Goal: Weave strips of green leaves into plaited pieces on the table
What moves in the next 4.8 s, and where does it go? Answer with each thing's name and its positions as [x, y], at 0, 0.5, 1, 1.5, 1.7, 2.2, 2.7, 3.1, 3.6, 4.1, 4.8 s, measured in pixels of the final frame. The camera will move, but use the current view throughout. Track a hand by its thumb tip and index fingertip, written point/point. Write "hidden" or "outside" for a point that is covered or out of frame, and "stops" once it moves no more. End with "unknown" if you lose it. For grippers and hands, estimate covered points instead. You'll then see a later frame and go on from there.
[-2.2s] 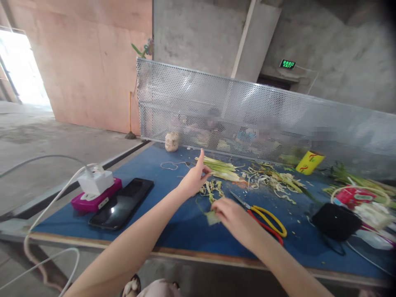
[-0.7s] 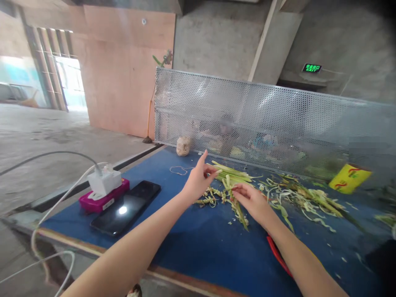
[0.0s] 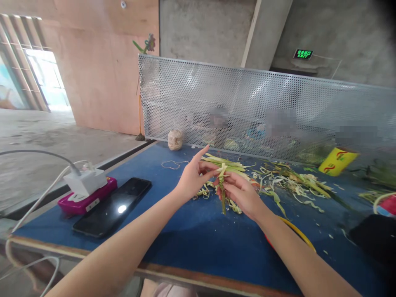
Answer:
plaited green leaf piece: [222, 183] [224, 180] [227, 180] [227, 181] [227, 183] [228, 183] [224, 183] [225, 187] [227, 188] [228, 186] [227, 191]
left hand: [218, 173]/[208, 146] [219, 172]/[198, 139] [220, 174]/[200, 139] [221, 175]/[206, 145] [223, 175]/[208, 145] [224, 175]/[207, 149] [219, 178]/[222, 147] [224, 179]/[210, 142] [229, 182]/[214, 147] [225, 187]/[222, 149] [225, 183]/[227, 154]
right hand: [222, 183]/[218, 177] [225, 180]/[220, 170] [225, 181]/[221, 172] [225, 179]/[221, 176] [225, 180]/[220, 180] [224, 180]/[221, 177] [225, 179]/[222, 171] [228, 176]/[225, 178] [230, 175]/[227, 174] [229, 176]/[226, 174] [230, 177]/[227, 177]

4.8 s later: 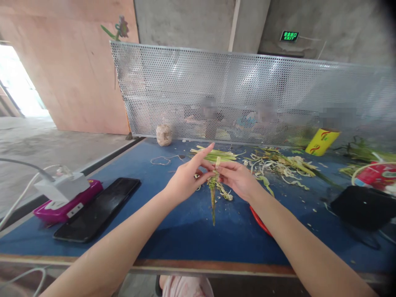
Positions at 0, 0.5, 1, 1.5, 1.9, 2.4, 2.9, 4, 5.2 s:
left hand: [212, 174]/[211, 144] [213, 169]/[200, 142] [219, 181]/[208, 146] [218, 177]/[209, 147] [215, 172]/[206, 148] [211, 176]/[207, 145] [212, 175]/[202, 147] [212, 172]/[190, 147] [211, 170]/[187, 142]
right hand: [216, 168]/[214, 168] [216, 166]/[212, 163] [216, 166]/[214, 163] [214, 170]/[213, 168] [216, 168]/[213, 166] [214, 171]/[212, 167] [214, 170]/[213, 169] [215, 169]/[210, 159] [213, 170]/[211, 165]

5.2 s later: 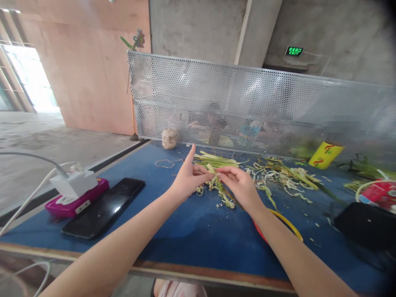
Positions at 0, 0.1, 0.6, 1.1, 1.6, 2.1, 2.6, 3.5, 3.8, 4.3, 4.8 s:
plaited green leaf piece: [217, 181] [214, 178] [215, 178] [218, 177] [217, 177] [218, 175] [218, 177] [221, 177] [220, 173] [217, 177] [220, 179]
left hand: [216, 176]/[194, 147] [214, 174]/[191, 149] [215, 174]/[192, 153] [217, 175]/[202, 152] [217, 173]/[218, 171] [216, 171]/[214, 161] [215, 174]/[207, 158] [214, 174]/[206, 162] [214, 172]/[207, 157] [214, 175]/[210, 159] [216, 175]/[211, 159]
right hand: [217, 177]/[216, 171] [211, 183]/[214, 167] [213, 183]/[214, 171] [217, 181]/[215, 171] [218, 180]/[215, 169] [219, 180]/[216, 165] [219, 179]/[213, 169] [221, 178]/[215, 172] [223, 173]/[224, 161] [216, 177]/[218, 178] [218, 177]/[218, 177]

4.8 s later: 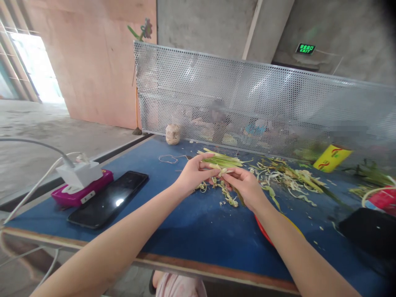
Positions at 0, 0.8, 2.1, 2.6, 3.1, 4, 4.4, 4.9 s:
left hand: [221, 172]/[216, 156] [222, 169]/[199, 149] [224, 179]/[212, 147] [223, 178]/[211, 147] [220, 172]/[208, 146] [222, 173]/[207, 149] [222, 172]/[203, 143] [224, 173]/[208, 146]
right hand: [223, 175]/[223, 175] [222, 175]/[221, 173] [181, 176]/[174, 175] [179, 167]/[174, 169] [208, 161]/[211, 161] [225, 169]/[225, 170] [226, 169]/[227, 171] [228, 170]/[226, 170]

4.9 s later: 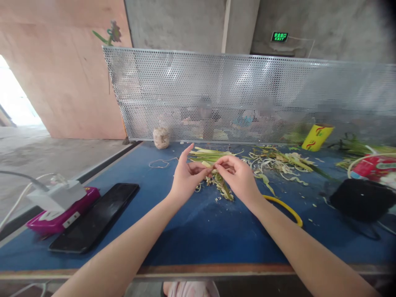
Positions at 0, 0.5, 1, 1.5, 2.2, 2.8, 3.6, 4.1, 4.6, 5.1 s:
plaited green leaf piece: [217, 178] [217, 178] [212, 175] [216, 182] [218, 186] [218, 183] [216, 183] stops
left hand: [213, 170]/[194, 145] [214, 171]/[195, 149] [209, 168]/[195, 154] [212, 174]/[200, 157] [213, 177]/[205, 159] [211, 175]/[203, 159] [213, 175]/[204, 159] [213, 176]/[203, 160] [212, 176]/[201, 161] [210, 178]/[202, 163]
right hand: [217, 166]/[216, 167] [219, 167]/[215, 168] [210, 180]/[207, 169] [214, 173]/[208, 172] [214, 175]/[212, 169] [214, 175]/[213, 173] [216, 171]/[218, 161] [215, 173]/[215, 170] [216, 178]/[208, 167] [215, 178]/[207, 170]

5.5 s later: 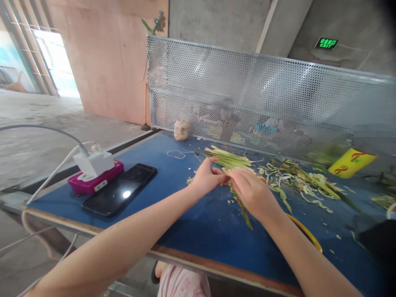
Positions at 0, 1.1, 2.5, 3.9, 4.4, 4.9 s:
right hand: [234, 182]/[224, 177] [236, 178]/[229, 172] [236, 176]/[230, 170] [236, 175]/[234, 176] [238, 174]/[232, 175] [225, 184]/[231, 184]

